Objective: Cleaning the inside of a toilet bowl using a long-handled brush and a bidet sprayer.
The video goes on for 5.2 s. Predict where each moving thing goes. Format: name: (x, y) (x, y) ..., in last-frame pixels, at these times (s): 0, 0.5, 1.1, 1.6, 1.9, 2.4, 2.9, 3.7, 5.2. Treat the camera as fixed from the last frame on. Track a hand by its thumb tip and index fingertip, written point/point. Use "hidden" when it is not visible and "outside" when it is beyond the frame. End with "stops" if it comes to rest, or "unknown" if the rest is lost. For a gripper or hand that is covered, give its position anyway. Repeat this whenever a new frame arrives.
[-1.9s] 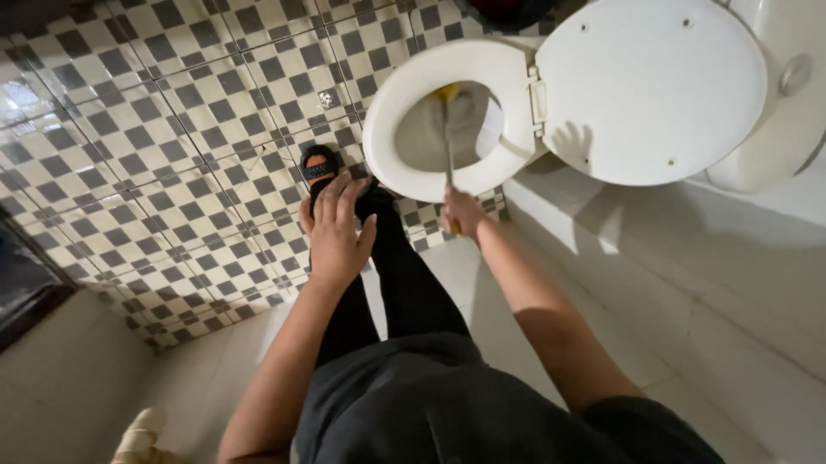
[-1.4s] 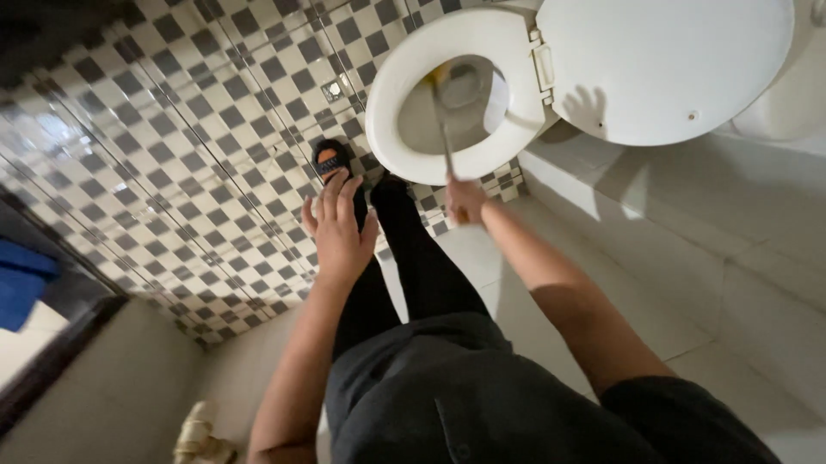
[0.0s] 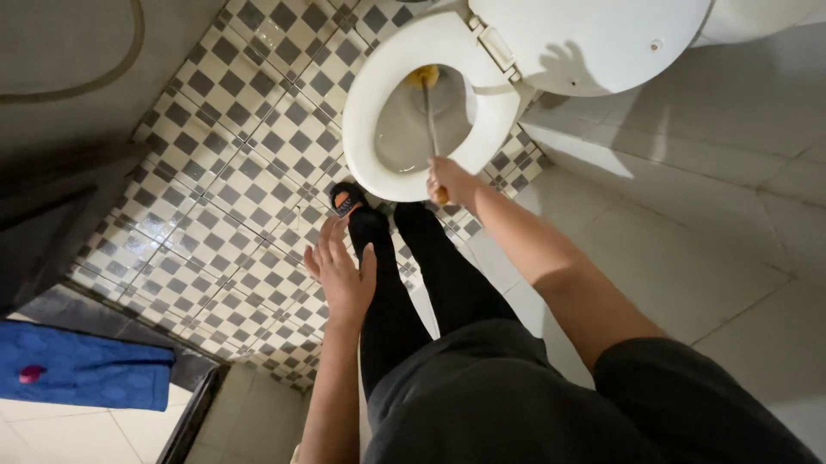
long-handled toilet brush with yellow head: (432, 133) (436, 130) (479, 145) (475, 154) (474, 128) (478, 123) (457, 173) (472, 173) (450, 154)
left hand: (371, 243)/(343, 217) (368, 247)/(340, 224) (359, 244)/(335, 221) (357, 256)/(342, 241) (361, 262)/(348, 249) (361, 256)/(347, 244) (363, 242)/(351, 228) (360, 229)/(348, 214) (324, 233)/(316, 214)
right hand: (429, 162)/(432, 179) (435, 157)/(435, 175) (521, 163)/(528, 160) (505, 170)/(502, 168) (493, 146)/(491, 137) (502, 148)/(504, 141) (491, 195)/(505, 196) (507, 204)/(515, 205) (470, 183)/(478, 194)

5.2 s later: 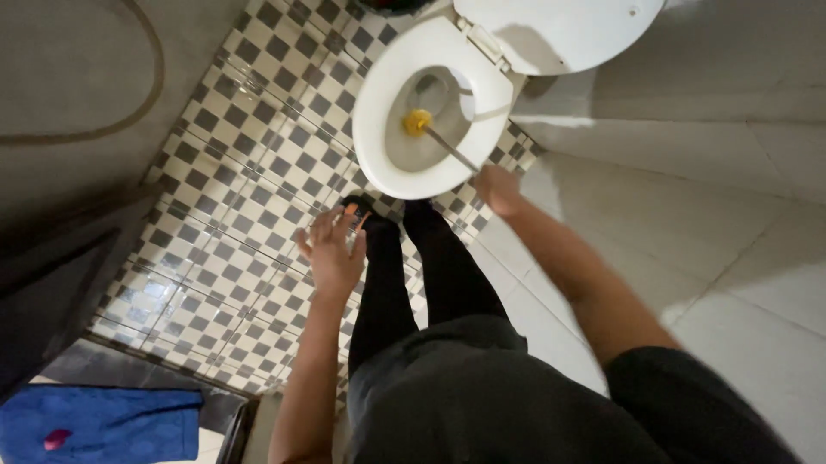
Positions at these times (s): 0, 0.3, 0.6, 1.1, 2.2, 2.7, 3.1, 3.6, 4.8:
long-handled toilet brush with yellow head: (454, 153) (448, 180) (435, 138) (433, 147) (436, 151) (428, 170) (409, 201) (404, 210) (422, 149)
left hand: (359, 235)/(350, 218) (356, 232)/(348, 214) (352, 239)/(344, 223) (360, 231)/(350, 215) (374, 225)/(367, 212) (387, 217)/(378, 206) (389, 216)/(381, 204) (391, 222)/(383, 209) (411, 212)/(405, 199)
right hand: (477, 177)/(485, 186) (472, 207)/(475, 210) (443, 173)/(447, 185) (441, 179)/(437, 190) (444, 190)/(444, 199) (434, 198)/(436, 207) (413, 221)/(418, 236) (408, 229)/(407, 244) (418, 169)/(419, 191)

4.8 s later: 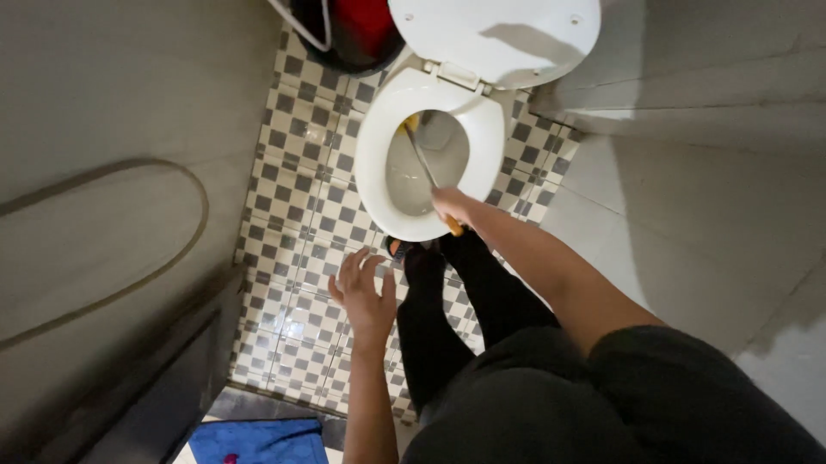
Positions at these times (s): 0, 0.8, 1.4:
long-handled toilet brush with yellow head: (431, 177) (426, 231) (432, 244)
left hand: (391, 271)/(383, 259) (347, 312)/(343, 302) (290, 326)/(288, 317)
right hand: (432, 197)/(439, 217) (433, 251)/(435, 260) (432, 265)/(443, 278)

